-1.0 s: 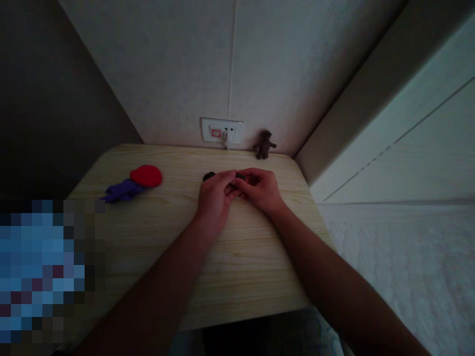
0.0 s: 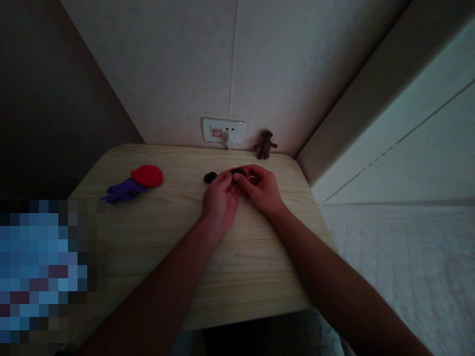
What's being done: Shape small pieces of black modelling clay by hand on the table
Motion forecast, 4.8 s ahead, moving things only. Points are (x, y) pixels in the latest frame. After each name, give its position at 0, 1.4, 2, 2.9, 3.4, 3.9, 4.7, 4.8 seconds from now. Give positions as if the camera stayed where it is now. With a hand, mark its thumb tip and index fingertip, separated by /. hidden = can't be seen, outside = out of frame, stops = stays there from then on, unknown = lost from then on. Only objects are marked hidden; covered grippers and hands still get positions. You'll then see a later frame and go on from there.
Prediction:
right hand: (233, 176)/(235, 174) (237, 171)/(237, 174) (240, 169)/(242, 168) (243, 174)/(242, 169) (243, 175)/(239, 171) (242, 175)/(242, 171) (247, 167)/(246, 169) (247, 167)/(245, 170)

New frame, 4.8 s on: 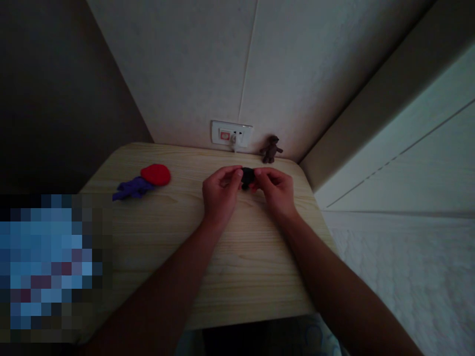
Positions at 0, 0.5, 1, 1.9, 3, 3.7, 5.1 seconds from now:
rounded black clay piece: (248, 176) (249, 179) (248, 179) (263, 167) (255, 174) (251, 170) (251, 168)
small oblong black clay piece: (245, 187) (245, 187) (245, 187) (245, 187) (244, 175) (241, 173) hidden
left hand: (244, 170)/(243, 168) (246, 172)/(246, 171) (245, 172)/(246, 171) (240, 172)/(241, 173) (248, 179)/(250, 172) stops
right hand: (255, 170)/(252, 173) (254, 171)/(251, 176) (253, 172)/(251, 178) (271, 163)/(264, 162) (259, 174)/(258, 165) (254, 174)/(254, 166) (250, 179)/(255, 163)

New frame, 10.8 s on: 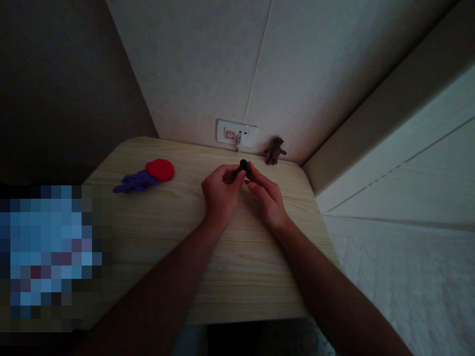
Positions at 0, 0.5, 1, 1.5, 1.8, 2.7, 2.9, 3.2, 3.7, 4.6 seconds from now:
rounded black clay piece: (244, 166) (252, 169) (250, 169) (250, 170) (250, 170) (245, 166) (244, 165) (244, 166) (244, 166) (253, 171)
right hand: (248, 184)/(245, 162) (258, 179)/(253, 166) (257, 181)/(251, 164) (257, 180)/(250, 165) (257, 180)/(250, 164) (251, 184)/(248, 164) (250, 185)/(250, 163) (250, 186)/(248, 165) (250, 187)/(248, 164) (261, 178)/(257, 166)

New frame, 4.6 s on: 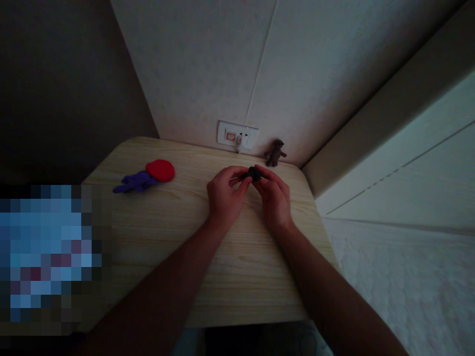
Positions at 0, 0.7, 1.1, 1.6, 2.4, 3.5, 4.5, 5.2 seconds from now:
right hand: (261, 180)/(257, 168) (258, 183)/(254, 167) (255, 183)/(251, 167) (252, 183)/(251, 167) (252, 187)/(250, 168) (263, 179)/(261, 165) (256, 178)/(255, 170) (257, 178)/(257, 173)

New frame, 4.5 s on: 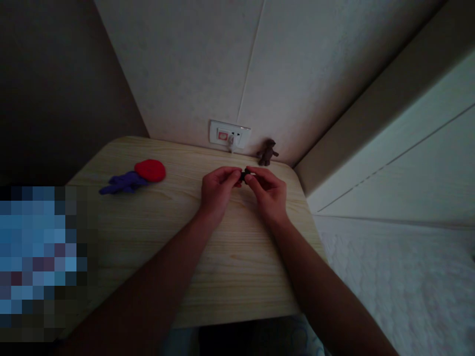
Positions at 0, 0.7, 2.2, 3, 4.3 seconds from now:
left hand: (242, 171)/(241, 171) (243, 173)/(243, 173) (247, 173)/(243, 169) (241, 169)/(242, 169) (228, 166)/(231, 165)
right hand: (247, 177)/(247, 169) (248, 177)/(249, 173) (256, 174)/(258, 172) (257, 170)/(253, 174) (260, 170)/(256, 172)

